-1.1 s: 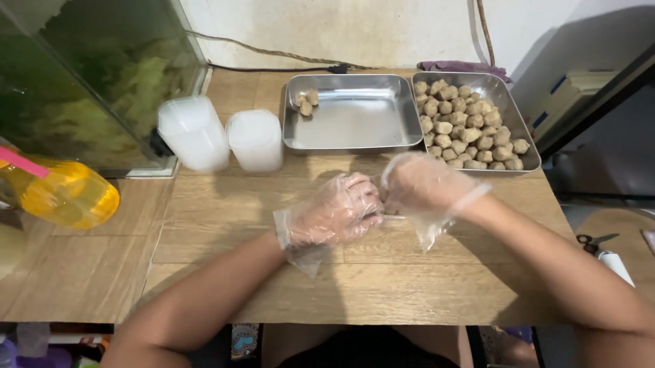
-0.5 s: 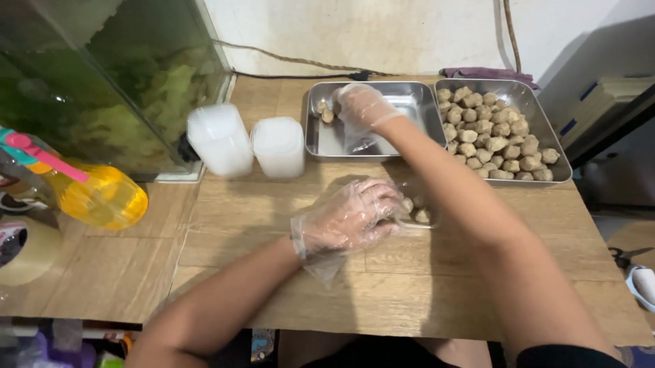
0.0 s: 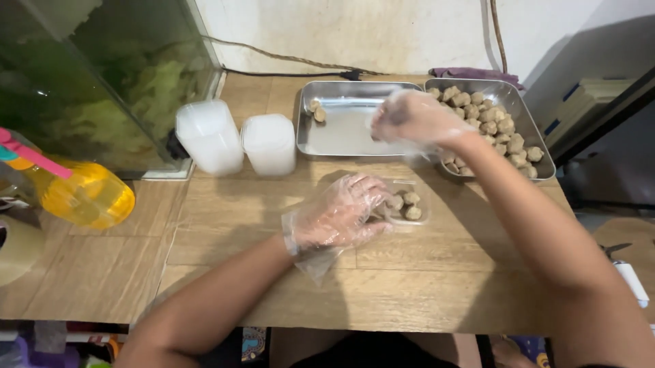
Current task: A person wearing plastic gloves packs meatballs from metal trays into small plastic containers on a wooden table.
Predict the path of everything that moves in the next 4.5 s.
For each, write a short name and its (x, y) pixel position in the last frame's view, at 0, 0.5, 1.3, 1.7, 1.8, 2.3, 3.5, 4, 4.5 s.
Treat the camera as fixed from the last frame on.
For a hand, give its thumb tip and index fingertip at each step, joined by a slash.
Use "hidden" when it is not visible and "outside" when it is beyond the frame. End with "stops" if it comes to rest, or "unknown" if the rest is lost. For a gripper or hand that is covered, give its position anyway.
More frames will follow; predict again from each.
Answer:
clear plastic container with meatballs: (404, 203) (404, 203) (404, 203) (404, 203) (404, 203) (419, 209) hidden hidden hidden
clear plastic lid: (267, 132) (267, 132) (272, 130) (402, 191) (409, 188) (419, 203) hidden hidden hidden
empty clear plastic container: (204, 121) (204, 121) (204, 121) (204, 121) (204, 121) (204, 121) (202, 124) (199, 125) (396, 233)
left hand: (389, 227)/(387, 202) (390, 222)/(388, 189) (279, 157)/(283, 104) (407, 238)/(404, 193) (409, 236)/(406, 186) (413, 209)/(404, 196) (190, 138)/(157, 154) (182, 130)/(187, 138) (384, 271)/(414, 233)
right hand: (369, 146)/(372, 139) (404, 185)/(406, 179) (447, 157)/(447, 150) (422, 176)/(416, 162) (418, 173)/(414, 160) (433, 139)/(437, 141) (425, 151)/(411, 140) (453, 175)/(430, 167) (375, 143)/(374, 133)

